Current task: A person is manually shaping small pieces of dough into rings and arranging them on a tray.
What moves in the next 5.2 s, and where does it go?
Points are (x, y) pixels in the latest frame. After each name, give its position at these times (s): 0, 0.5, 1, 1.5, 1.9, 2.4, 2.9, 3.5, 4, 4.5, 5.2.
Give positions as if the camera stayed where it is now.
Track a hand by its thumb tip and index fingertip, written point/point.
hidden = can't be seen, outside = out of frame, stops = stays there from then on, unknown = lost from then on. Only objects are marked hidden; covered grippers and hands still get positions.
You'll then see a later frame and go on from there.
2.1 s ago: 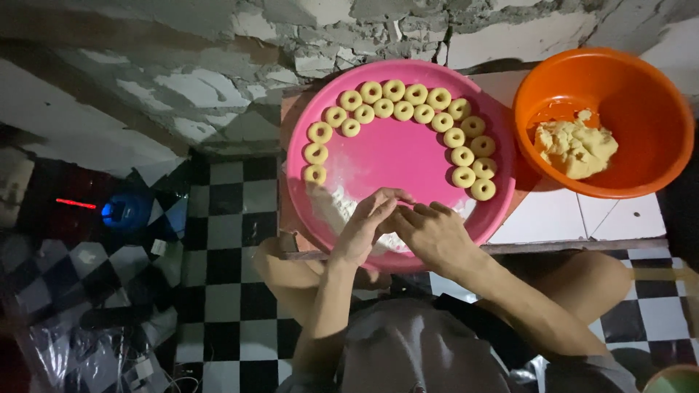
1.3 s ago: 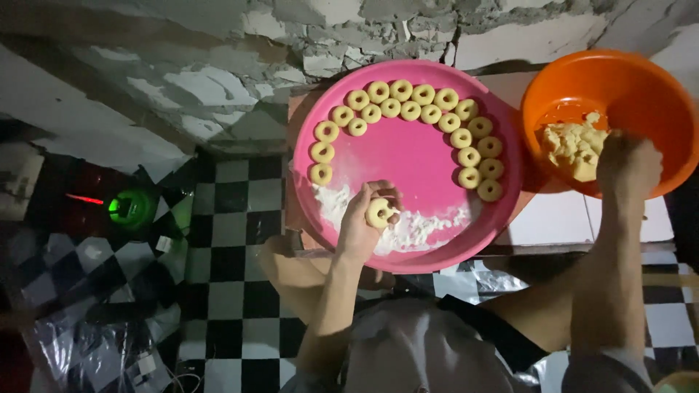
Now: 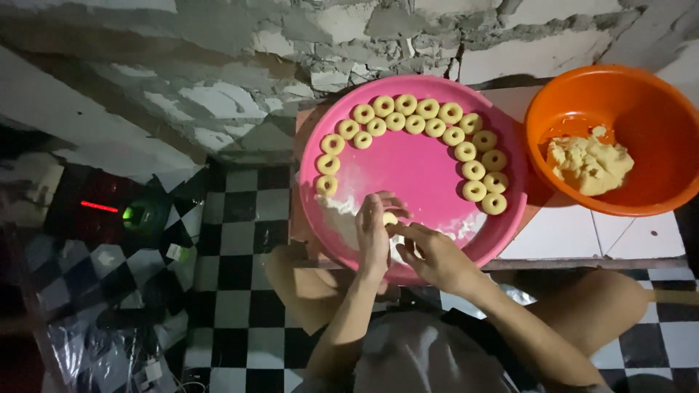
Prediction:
small dough ring: (389, 219) (383, 221) (380, 222) (378, 218) (387, 221) (383, 222) (384, 222) (378, 222) (372, 227) (380, 227) (388, 224)
left hand: (372, 192)/(393, 193) (359, 197)/(388, 196) (355, 197)/(384, 197) (357, 196)/(382, 196) (372, 192)/(394, 194) (363, 196)/(387, 198) (365, 194)/(389, 197) (359, 194)/(384, 195) (341, 193)/(371, 193) (358, 194)/(383, 194) (381, 201)/(402, 223)
right hand: (398, 251)/(387, 234) (399, 260)/(385, 231) (402, 255)/(382, 231) (401, 262)/(379, 229) (388, 272)/(380, 233) (394, 245)/(390, 241) (394, 237)/(387, 236) (390, 242)/(390, 244) (632, 132)/(621, 143) (393, 242)/(389, 234) (405, 238)/(378, 231)

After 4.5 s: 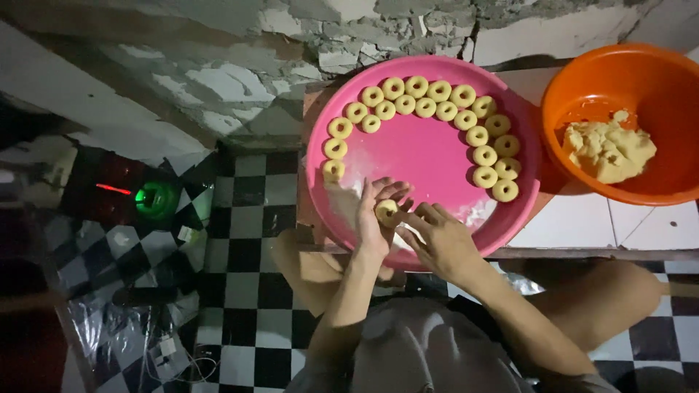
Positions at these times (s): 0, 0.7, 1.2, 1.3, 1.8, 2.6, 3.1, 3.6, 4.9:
small dough ring: (387, 212) (395, 209) (432, 150) (423, 156) (415, 168) (421, 165) (435, 147) (422, 167) (418, 165)
left hand: (365, 179)/(390, 179) (387, 186)/(409, 208) (307, 198)/(317, 196) (300, 205)/(310, 205) (309, 201)/(316, 201) stops
right hand: (400, 228)/(395, 220) (412, 223)/(384, 216) (418, 174)/(429, 160) (412, 177)/(420, 164) (415, 182)/(415, 177) (423, 182)/(419, 174) (424, 166)/(430, 156) (418, 179)/(418, 170) (422, 190)/(415, 173)

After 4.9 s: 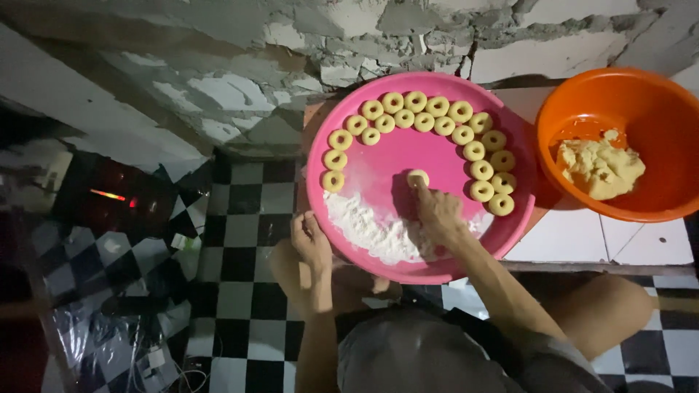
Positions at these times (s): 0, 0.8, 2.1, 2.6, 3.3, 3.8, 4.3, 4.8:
small dough ring: (417, 179) (391, 207) (381, 208) (393, 208) (392, 208) (386, 214) (362, 207) (375, 214)
left hand: (312, 214)/(318, 214) (365, 181)/(400, 180) (361, 180)/(389, 190) (378, 189)/(404, 191) (388, 195)/(405, 195) (391, 202)/(405, 199) (338, 183)/(360, 180) (345, 192)/(373, 186)
right hand: (421, 204)/(415, 187) (391, 229)/(388, 213) (405, 247)/(397, 223) (392, 244)/(390, 228) (393, 246)/(388, 222) (434, 216)/(387, 229) (407, 243)/(378, 236) (390, 251)/(383, 226)

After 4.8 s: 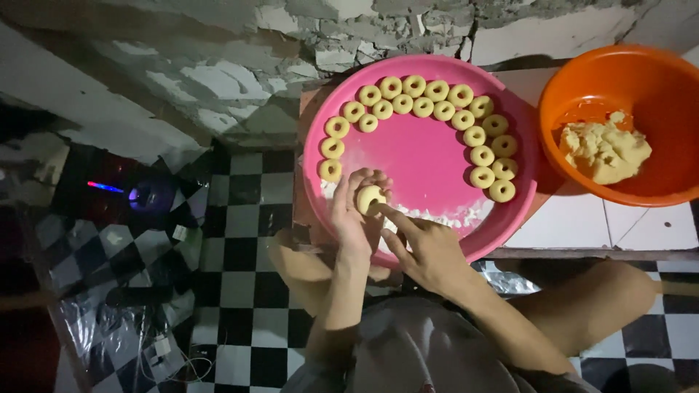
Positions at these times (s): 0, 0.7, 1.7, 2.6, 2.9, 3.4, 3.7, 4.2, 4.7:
small dough ring: (370, 200) (386, 199) (422, 150) (386, 194) (388, 204) (374, 195) (372, 198) (389, 228) (401, 239)
left hand: (339, 177)/(368, 171) (371, 178)/(381, 166) (358, 199)/(359, 195) (385, 174)/(404, 183) (389, 173)/(401, 187) (365, 174)/(375, 178) (357, 177)/(374, 173) (401, 225)/(400, 212) (397, 220)/(414, 209)
right hand: (385, 237)/(378, 211) (400, 202)/(389, 203) (408, 171)/(418, 157) (416, 197)/(382, 196) (421, 195)/(386, 205) (389, 248)/(389, 225) (558, 229)/(553, 236) (654, 335)/(639, 318) (698, 364)/(696, 356)

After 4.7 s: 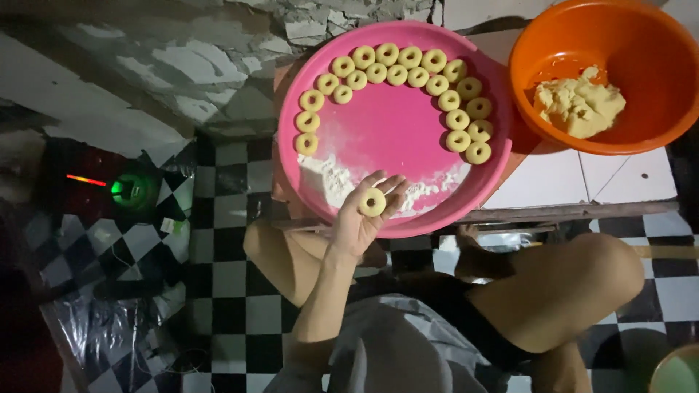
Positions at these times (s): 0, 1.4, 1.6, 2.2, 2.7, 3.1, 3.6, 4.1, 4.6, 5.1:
small dough ring: (371, 202) (354, 116) (346, 117) (340, 115) (334, 111) (332, 108) (332, 107) (339, 102) stops
orange plastic basin: (602, 76) (602, 76) (602, 76) (602, 76) (602, 76) (602, 76) (602, 76) (602, 76) (602, 76) (643, 91)
large lump of dough: (579, 106) (579, 106) (579, 106) (579, 106) (579, 106) (579, 106) (579, 106) (579, 106) (579, 106) (621, 115)
left hand: (366, 182)/(383, 171) (283, 169)/(280, 161) (285, 174)/(281, 166) (286, 167)/(286, 161) (290, 167)/(290, 162) (290, 168)/(292, 164) (291, 171)/(294, 169) (295, 174)/(296, 173) (351, 127)/(346, 116) (592, 135)/(603, 87)
right hand: (679, 317)/(677, 310) (352, 129)/(351, 108) (343, 132)/(344, 104) (349, 131)/(350, 109) (347, 131)/(349, 108) (343, 126)/(345, 107) (344, 125)/(353, 110) (353, 125)/(351, 111) (640, 124)/(675, 82) (568, 154)/(574, 127)

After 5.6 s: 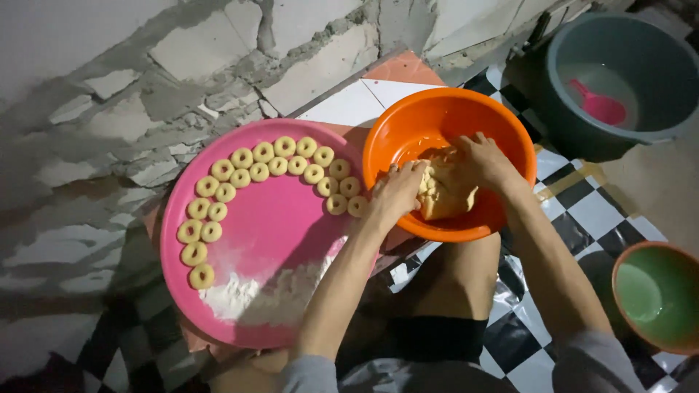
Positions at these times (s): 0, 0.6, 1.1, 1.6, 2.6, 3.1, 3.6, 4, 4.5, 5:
orange plastic basin: (449, 164) (444, 162) (441, 161) stops
small piece of dough: hidden hidden hidden hidden (413, 177) (389, 148) (408, 162) (454, 142) (440, 136) (424, 135)
left hand: (418, 210)/(425, 167) (403, 197)/(416, 143) (414, 200)/(416, 165) (406, 187)/(411, 178) (413, 176)/(406, 158) (396, 153)/(398, 147) (409, 169)/(407, 140) (387, 184)/(376, 149) (393, 186)/(379, 155) (388, 184)/(381, 156)
right hand: (454, 167)/(449, 147) (417, 164)/(421, 148) (416, 189)/(407, 154) (414, 189)/(404, 170) (411, 198)/(409, 165) (412, 199)/(411, 162) (390, 177)/(393, 156) (447, 150)/(453, 142) (432, 141)/(443, 134) (418, 133)/(426, 134)

